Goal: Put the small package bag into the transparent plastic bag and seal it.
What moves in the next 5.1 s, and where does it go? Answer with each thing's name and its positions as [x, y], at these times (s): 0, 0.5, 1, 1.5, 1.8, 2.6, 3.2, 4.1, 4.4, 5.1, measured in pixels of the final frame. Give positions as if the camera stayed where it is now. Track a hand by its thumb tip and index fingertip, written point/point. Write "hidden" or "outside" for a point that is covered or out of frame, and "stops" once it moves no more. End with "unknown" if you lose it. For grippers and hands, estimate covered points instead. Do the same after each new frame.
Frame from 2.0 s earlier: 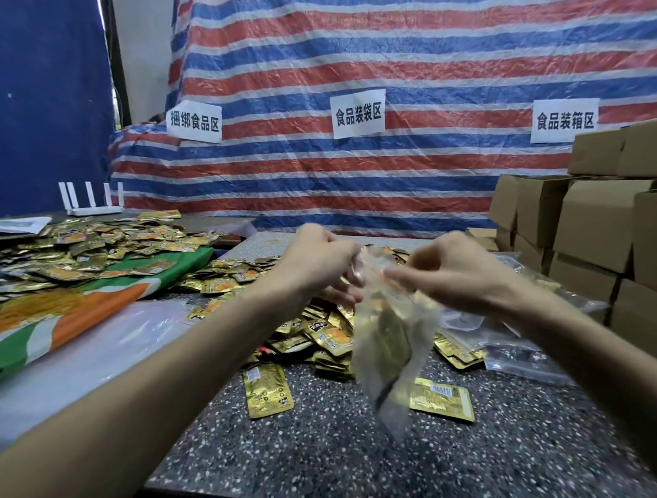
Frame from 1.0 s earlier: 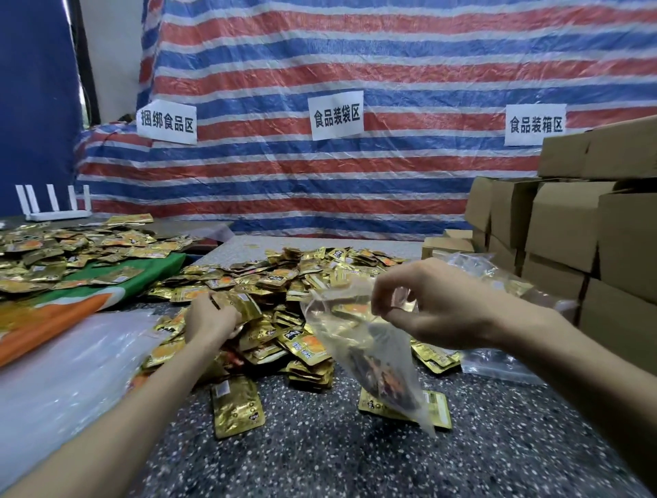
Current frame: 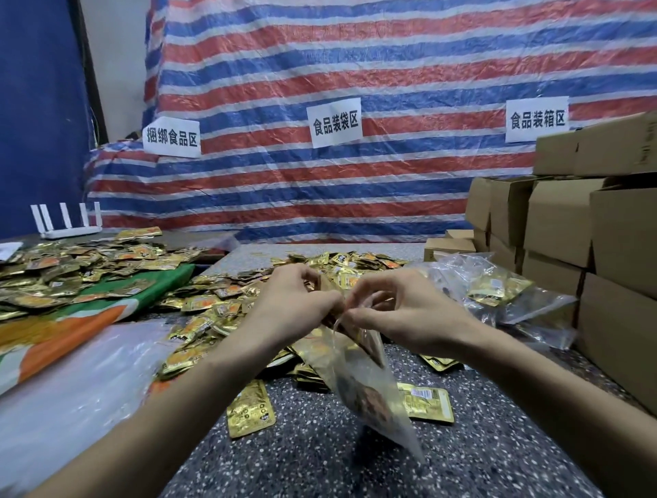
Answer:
clear zip bag: [364, 385] [368, 375] [346, 359] [341, 359] [341, 357] [354, 371] [359, 367] [374, 356] [377, 357] [367, 369]
bunch of gold snack packets: [370, 402] [374, 393] [327, 377] [333, 379] [337, 375] [349, 378] [354, 378] [361, 376] [365, 375] [371, 377]
bunch of gold snack packets: [354, 329] [363, 363] [330, 400] [323, 399] [329, 394] [334, 397] [338, 398] [345, 394] [348, 396] [357, 383]
left hand: [339, 301]/[335, 292] [352, 312]/[351, 321] [320, 290]/[332, 289] [292, 296]/[294, 290] [288, 292]/[293, 289] [314, 289]/[318, 287] [319, 286]/[320, 288] [315, 280]/[318, 279] [317, 281]/[320, 280] [366, 281]/[368, 281]
right hand: [345, 316]/[347, 317] [358, 289]/[362, 296] [385, 326]/[381, 311] [398, 302]/[400, 294] [410, 296]/[401, 280] [314, 293]/[318, 293] [329, 295]/[338, 297] [427, 307]/[430, 308] [443, 306]/[448, 309] [388, 397]/[377, 328]

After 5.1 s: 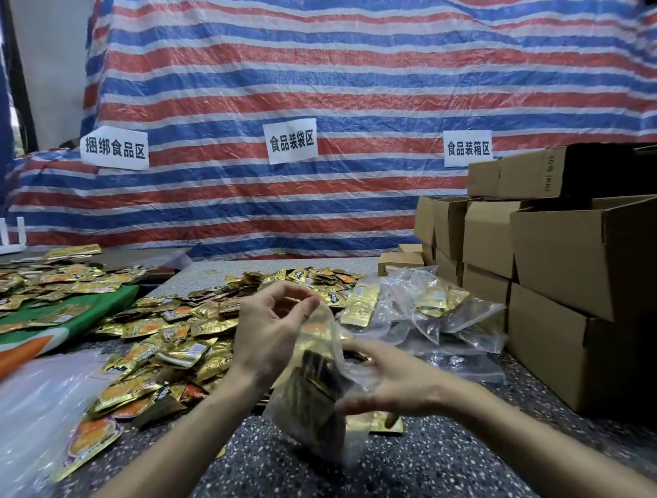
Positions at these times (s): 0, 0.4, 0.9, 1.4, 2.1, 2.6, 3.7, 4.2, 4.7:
clear zip bag: [313, 388] [368, 282] [398, 289] [392, 291] stops
clear zip bag: hidden hidden hidden hidden [1, 438] [194, 285] [308, 411] [310, 430] [283, 413]
bunch of gold snack packets: [320, 395] [372, 299] hidden hidden hidden hidden hidden hidden hidden
bunch of gold snack packets: [306, 402] [354, 304] hidden hidden hidden hidden hidden hidden hidden
left hand: [314, 301]/[316, 301] [320, 322]/[316, 291] [314, 345]/[317, 329] [241, 381]/[239, 383] [43, 414]/[19, 436] [199, 324]/[203, 322] [310, 398]/[298, 419] [313, 406]/[304, 421] [266, 376]/[267, 380]
right hand: [336, 414]/[328, 346] [383, 287]/[383, 287] [399, 315]/[391, 284] [296, 362]/[300, 364] [304, 374]/[301, 369] [315, 357]/[309, 359] [302, 369]/[315, 379] [290, 393]/[306, 409] [319, 385]/[285, 376]

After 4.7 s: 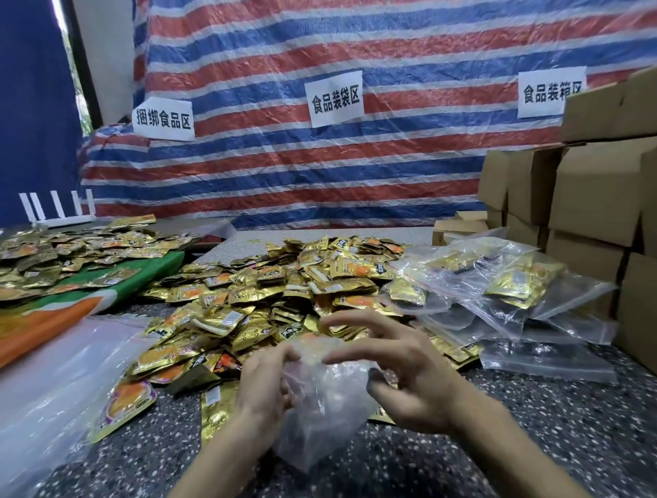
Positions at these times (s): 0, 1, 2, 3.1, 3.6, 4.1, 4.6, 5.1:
clear zip bag: [323, 400] [410, 401] [377, 407] [384, 352] [380, 363] [381, 368] [379, 377] [383, 380]
stack of gold snack packets: [307, 352] [314, 360] [356, 313] [380, 392] [379, 395] stops
stack of gold snack packets: [314, 377] [314, 377] [314, 377] [314, 377] [318, 374] [296, 299] [370, 250] [376, 288]
left hand: [304, 353]/[305, 359] [288, 376]/[338, 348] [340, 273]/[332, 255] [331, 281]/[338, 262] [317, 384]/[339, 351] [269, 275]/[287, 266] [382, 255]/[362, 232] [407, 315]/[399, 282]
right hand: [368, 373]/[325, 358] [443, 352]/[426, 345] [417, 359]/[412, 366] [433, 319]/[426, 316] [424, 325]/[417, 319] [421, 326]/[416, 321] stops

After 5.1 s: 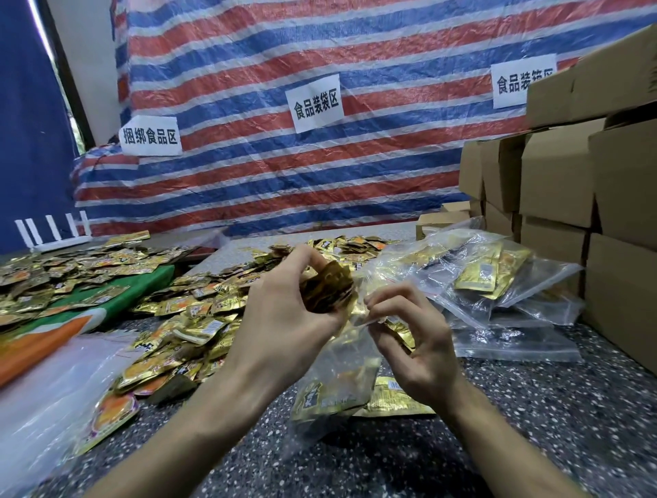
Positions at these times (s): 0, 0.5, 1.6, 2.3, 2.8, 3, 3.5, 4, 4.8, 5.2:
clear zip bag: [337, 375] [332, 368] [273, 349] [278, 371] [264, 395] [259, 397] [255, 406] [272, 385] [283, 384] [290, 383]
stack of gold snack packets: [334, 393] [324, 403] [286, 403] [292, 439] [268, 447] [263, 450] [262, 459] [271, 451] [281, 448] [289, 447]
stack of gold snack packets: [328, 287] [336, 373] [249, 405] [253, 431] [213, 453] [199, 461] [203, 466] [229, 452] [259, 445] [273, 440]
left hand: [351, 311]/[338, 281] [328, 340]/[339, 299] [227, 286]/[236, 290] [221, 284]/[210, 278] [224, 287]/[202, 283] [223, 286]/[195, 283] [217, 298]/[237, 306] [229, 284]/[238, 306] [229, 284]/[244, 299] [233, 283]/[250, 295]
right hand: [373, 320]/[366, 319] [362, 320]/[358, 313] [352, 279]/[342, 288] [360, 285]/[350, 269] [219, 301]/[241, 295] [223, 293]/[231, 297] [220, 299]/[222, 305] [285, 303]/[288, 307] [377, 316]/[374, 319] [386, 317]/[398, 324]

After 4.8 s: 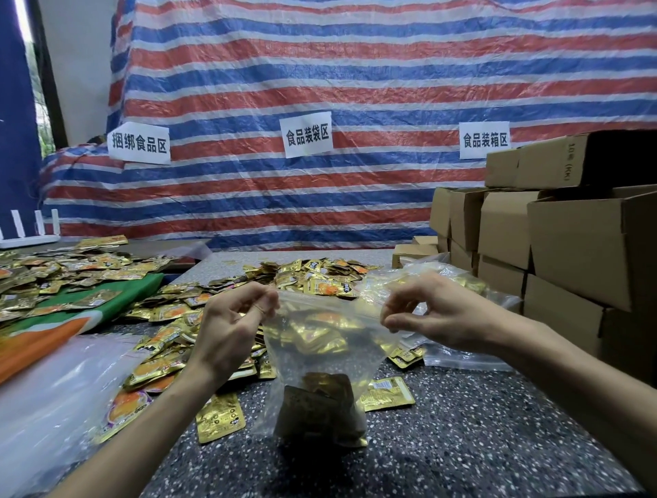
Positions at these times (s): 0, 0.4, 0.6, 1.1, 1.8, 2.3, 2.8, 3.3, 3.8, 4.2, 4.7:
clear zip bag: [320, 368] [324, 367] [325, 365] [330, 367] [401, 227] [426, 271] stops
clear zip bag: hidden hidden hidden hidden hidden hidden hidden hidden [56, 380] [227, 298] [285, 358]
stack of gold snack packets: [313, 416] [318, 416] [320, 413] [328, 400] [406, 235] hidden hidden hidden hidden hidden hidden
stack of gold snack packets: [326, 394] [331, 393] [330, 392] [332, 376] [412, 233] hidden hidden hidden hidden hidden hidden
left hand: [273, 294]/[281, 307] [274, 294]/[286, 304] [277, 293]/[288, 305] [336, 299]/[341, 307] [341, 346]/[339, 326] [333, 344]/[337, 335] [301, 335]/[306, 324] [117, 361]/[111, 344] [86, 329]/[74, 362] [248, 322]/[248, 314] [327, 382]/[330, 371]
right hand: [382, 324]/[382, 325] [389, 325]/[398, 330] [394, 325]/[406, 330] [338, 406]/[323, 365] [422, 224]/[409, 223] [391, 271]/[394, 252] [323, 352]/[315, 349] [327, 351]/[315, 347] [323, 359]/[314, 348] [327, 341]/[320, 337] [322, 355]/[323, 352]

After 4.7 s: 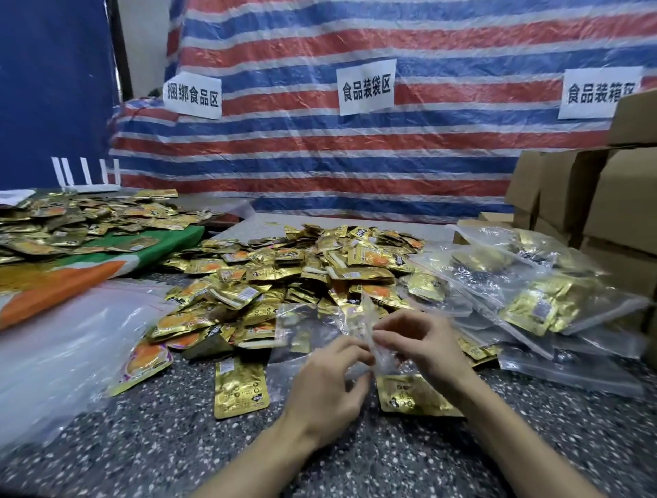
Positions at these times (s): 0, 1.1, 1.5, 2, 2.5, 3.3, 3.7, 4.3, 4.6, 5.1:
clear zip bag: [323, 334] [330, 341] [351, 357] [348, 340] [363, 389] [360, 369] [353, 373] [376, 386] [355, 373] [353, 384]
bunch of gold snack packets: hidden hidden hidden hidden [369, 301] [374, 277] [372, 278] [369, 282] [362, 272] [355, 278]
left hand: [374, 371]/[378, 359] [374, 360]/[375, 373] [348, 338]/[347, 363] [329, 305]/[353, 317] [356, 302]/[356, 286] [364, 289]/[369, 276] [366, 301]/[366, 284] [385, 310]/[378, 297] [350, 255]/[345, 260] [339, 231]/[326, 243]
right hand: [370, 337]/[373, 333] [360, 345]/[367, 357] [382, 326]/[403, 342] [379, 347]/[371, 354] [426, 325]/[428, 341] [405, 332]/[403, 339] [409, 332]/[398, 342] [415, 325]/[411, 337] [413, 327]/[407, 335] [389, 333]/[380, 333]

